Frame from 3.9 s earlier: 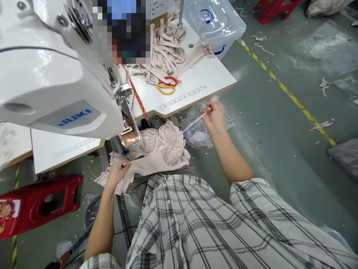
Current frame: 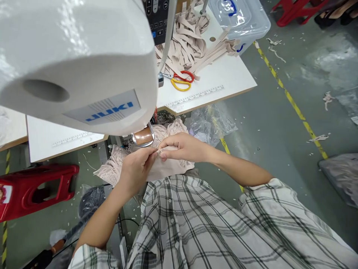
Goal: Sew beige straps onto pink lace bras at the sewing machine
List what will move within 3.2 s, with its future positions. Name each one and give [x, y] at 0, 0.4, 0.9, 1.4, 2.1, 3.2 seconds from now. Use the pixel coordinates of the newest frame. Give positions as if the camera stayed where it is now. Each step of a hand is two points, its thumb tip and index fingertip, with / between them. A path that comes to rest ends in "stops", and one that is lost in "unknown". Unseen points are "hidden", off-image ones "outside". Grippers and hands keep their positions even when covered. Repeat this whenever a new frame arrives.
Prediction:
pink lace bra: [158, 163] [154, 158] [150, 156] [149, 152] [151, 146] [149, 146]
beige strap: [166, 149] [154, 137] [151, 135] hidden hidden hidden
left hand: [155, 153]/[158, 152] [146, 146]/[143, 145] [135, 150]/[142, 140] [134, 147]/[143, 139] [139, 144]/[141, 136] [134, 146]/[134, 141]
right hand: [161, 155]/[160, 158] [149, 141]/[150, 143] [145, 138]/[144, 135] [153, 142]/[151, 127] [149, 126]/[139, 123] [149, 129]/[146, 120]

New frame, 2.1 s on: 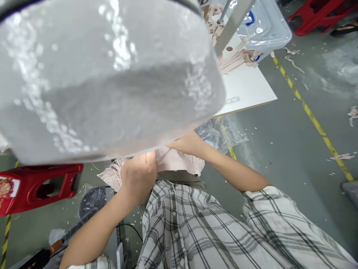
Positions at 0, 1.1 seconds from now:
left hand: [151, 156]/[153, 148] [145, 158]/[145, 151]
right hand: [163, 138]/[152, 135] [162, 141]/[159, 131]

